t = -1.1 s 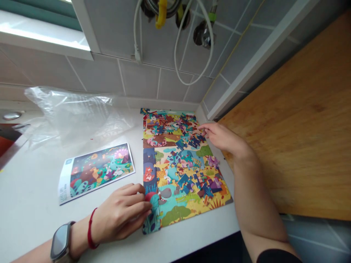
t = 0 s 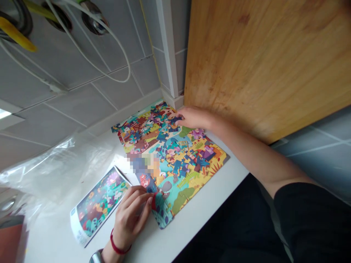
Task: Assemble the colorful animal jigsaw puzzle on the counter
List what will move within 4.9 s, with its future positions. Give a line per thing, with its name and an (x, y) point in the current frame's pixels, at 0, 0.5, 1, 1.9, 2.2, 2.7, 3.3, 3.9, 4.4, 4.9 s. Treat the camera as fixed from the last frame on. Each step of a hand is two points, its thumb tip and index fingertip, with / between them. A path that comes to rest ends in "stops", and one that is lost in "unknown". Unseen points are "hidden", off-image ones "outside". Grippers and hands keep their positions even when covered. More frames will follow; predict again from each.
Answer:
blue and orange puzzle piece: hidden (204, 162) (199, 164) (167, 187) (167, 189) (165, 190) stops
left hand: (148, 199)/(154, 199) (151, 200)/(157, 201) (151, 201)/(156, 202) (139, 205)/(144, 203) (155, 224)/(155, 207) (154, 221)/(155, 206) stops
right hand: (176, 123)/(176, 120) (207, 177)/(198, 161) (203, 174)/(197, 165) (168, 185)/(164, 180) (169, 185)/(163, 180) (166, 184)/(165, 181) (166, 200)/(157, 191) (165, 196)/(157, 190) (166, 194)/(158, 191) (166, 195)/(162, 196)

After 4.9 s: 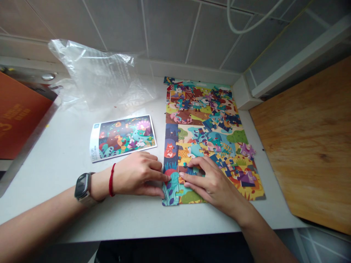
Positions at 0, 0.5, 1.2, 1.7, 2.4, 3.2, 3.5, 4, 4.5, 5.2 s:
blue and orange puzzle piece: (186, 175) (186, 175) (187, 175) (190, 172) (188, 159) (185, 158) (185, 158) (194, 158) (201, 158) (203, 160)
right hand: (187, 182)/(180, 178) (188, 184)/(180, 181) (188, 179)/(183, 167) (190, 176)/(186, 164) (188, 166)/(186, 158) (186, 163)/(180, 155) (185, 163)/(179, 154) (191, 164)/(188, 152) (202, 156)/(198, 151) (194, 94)/(199, 84)

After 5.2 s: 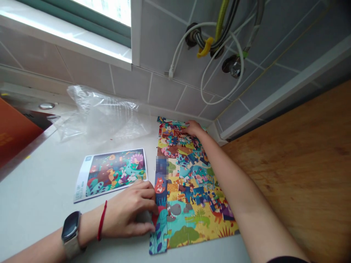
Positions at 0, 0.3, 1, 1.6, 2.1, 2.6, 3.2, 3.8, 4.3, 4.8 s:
blue and orange puzzle piece: (189, 194) (189, 194) (189, 194) (189, 194) (189, 194) (188, 196) (184, 198) stops
navy and brown puzzle piece: hidden hidden (199, 134) (199, 133) (197, 147) (184, 181) (182, 182) (182, 184) (184, 183) (186, 182)
left hand: (156, 233)/(157, 221) (156, 230)/(156, 221) (157, 230)/(156, 221) (157, 226)/(156, 221) (155, 216)/(157, 220) (185, 262)/(193, 215) outside/(189, 222) (187, 262)/(189, 224) (188, 261)/(189, 225) (186, 256)/(189, 224)
right hand: (180, 131)/(184, 124) (197, 134)/(198, 131) (193, 134)/(196, 131) (196, 132)/(198, 128) (197, 146)/(197, 144) (184, 176)/(183, 175) (183, 179)/(180, 178) (183, 181)/(183, 182) (186, 177)/(185, 179) (188, 177)/(186, 177)

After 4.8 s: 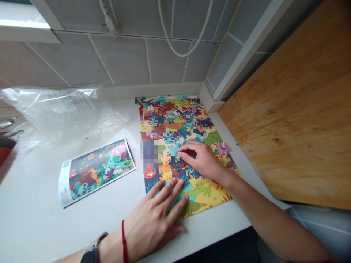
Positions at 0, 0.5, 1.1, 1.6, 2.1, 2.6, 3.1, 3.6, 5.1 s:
blue and orange puzzle piece: (180, 178) (180, 177) (182, 177) (183, 179) (186, 178) (186, 177) (186, 176) (184, 181) (168, 191)
navy and brown puzzle piece: (177, 160) (176, 159) (169, 165) (171, 167) (173, 166) (173, 164) (173, 162) (171, 167) (169, 169)
left hand: (186, 227)/(187, 198) (187, 231)/(187, 198) (189, 235)/(189, 199) (181, 217)/(185, 201) (168, 185)/(176, 173) (169, 186)/(175, 169) (169, 187)/(175, 166) (164, 172)/(168, 158) (168, 178)/(170, 166)
right hand: (179, 153)/(177, 154) (177, 154)/(176, 153) (172, 159)/(170, 160) (175, 161)/(174, 163) (186, 183)/(180, 171) (187, 184)/(185, 169) (187, 183)/(181, 172) (191, 182)/(182, 179) (176, 176)/(182, 170)

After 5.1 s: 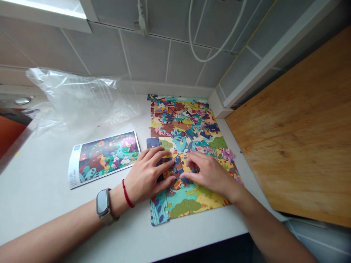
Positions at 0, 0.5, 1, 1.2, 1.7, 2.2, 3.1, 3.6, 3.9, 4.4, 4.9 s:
blue and orange puzzle piece: (177, 186) (182, 184) (182, 184) (182, 184) (186, 182) (183, 189) (185, 188) stops
navy and brown puzzle piece: (178, 165) (177, 165) (179, 177) (179, 177) (179, 177) (179, 177) (179, 177) (179, 177) hidden hidden hidden
dark blue puzzle piece: hidden hidden hidden hidden (212, 128) (212, 128) (212, 128) (210, 129) (220, 124) stops
left hand: (174, 175)/(176, 163) (176, 178)/(175, 162) (168, 169)/(176, 162) (169, 168)/(177, 162) (168, 170)/(176, 163) (172, 173)/(175, 160) (180, 149)/(182, 142) (170, 161)/(174, 156) (176, 182)/(183, 175) (186, 209)/(191, 198) (185, 212)/(188, 198)
right hand: (181, 174)/(188, 169) (182, 186)/(185, 175) (194, 159)/(186, 162) (189, 160)/(185, 161) (185, 194)/(190, 174) (185, 190)/(186, 185) (192, 157)/(193, 155) (212, 131)/(211, 121) (230, 120)/(229, 116) (222, 125)/(228, 123) (220, 124)/(228, 123)

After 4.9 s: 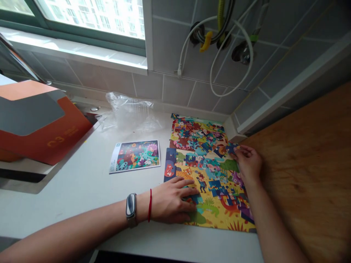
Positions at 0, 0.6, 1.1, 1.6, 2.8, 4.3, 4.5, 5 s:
blue and orange puzzle piece: (195, 199) (194, 199) (194, 199) (195, 199) (196, 197) (197, 196) (197, 193) (196, 192)
dark blue puzzle piece: (231, 149) (233, 146) (233, 146) (232, 146) (232, 150) (239, 151) stops
left hand: (190, 220)/(195, 209) (191, 217)/(195, 212) (189, 214)/(195, 212) (191, 215)/(194, 213) (190, 197)/(194, 186) (187, 198)/(192, 202) (188, 196)/(192, 197) (190, 198)/(193, 199)
right hand: (232, 147)/(240, 147) (237, 148)/(243, 144) (239, 146)/(244, 146) (237, 147)/(243, 149) (234, 148)/(236, 150) (207, 162)/(204, 161) (198, 166)/(193, 157) (192, 167)/(191, 159)

